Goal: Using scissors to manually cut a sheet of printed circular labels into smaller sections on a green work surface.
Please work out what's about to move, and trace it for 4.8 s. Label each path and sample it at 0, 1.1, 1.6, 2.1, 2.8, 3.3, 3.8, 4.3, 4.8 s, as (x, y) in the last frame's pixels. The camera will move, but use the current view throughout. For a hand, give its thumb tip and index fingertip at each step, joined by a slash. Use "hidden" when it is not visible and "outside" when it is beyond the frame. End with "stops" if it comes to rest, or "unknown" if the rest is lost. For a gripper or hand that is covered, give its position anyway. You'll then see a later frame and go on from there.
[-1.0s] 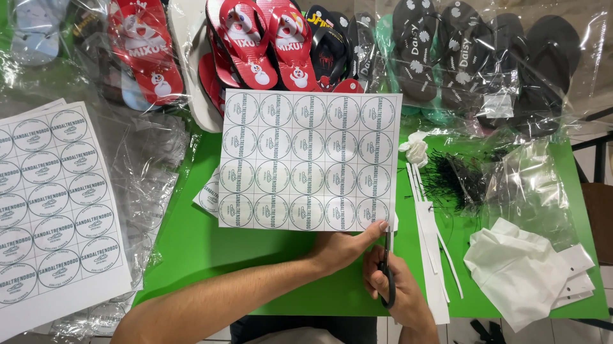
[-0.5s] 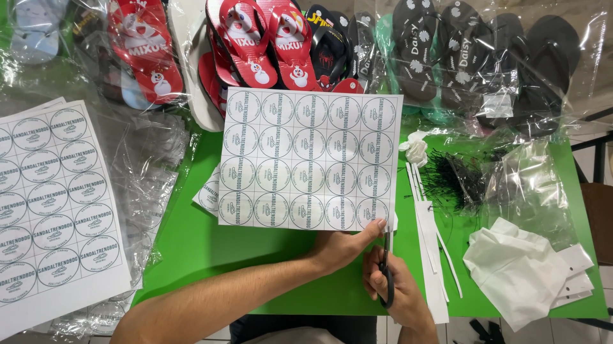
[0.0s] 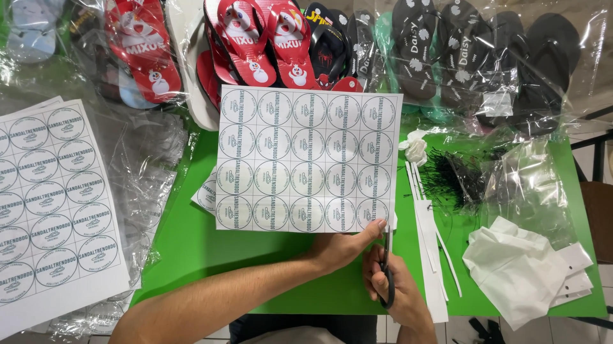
left hand: (383, 221)/(377, 240) (382, 221)/(379, 237) (383, 223)/(371, 250) (385, 227)/(367, 248) (384, 227)/(375, 243) (385, 229)/(379, 244) (387, 229)/(381, 238) (388, 233)/(379, 243) (383, 230)/(384, 217)

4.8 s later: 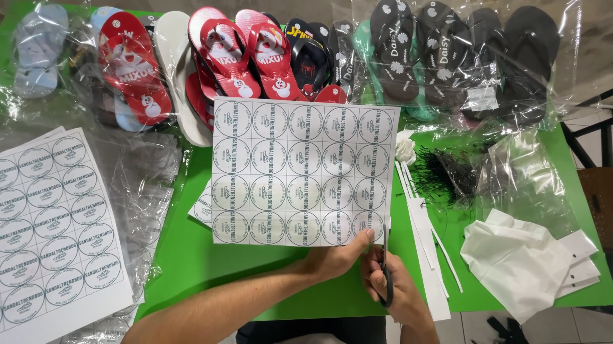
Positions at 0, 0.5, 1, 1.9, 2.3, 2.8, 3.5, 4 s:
left hand: (371, 230)/(373, 217) (371, 231)/(374, 219) (371, 233)/(374, 222) (372, 234)/(378, 222) (372, 235)/(377, 242) (372, 235)/(378, 219) (374, 235)/(379, 225) (377, 237)/(379, 249)

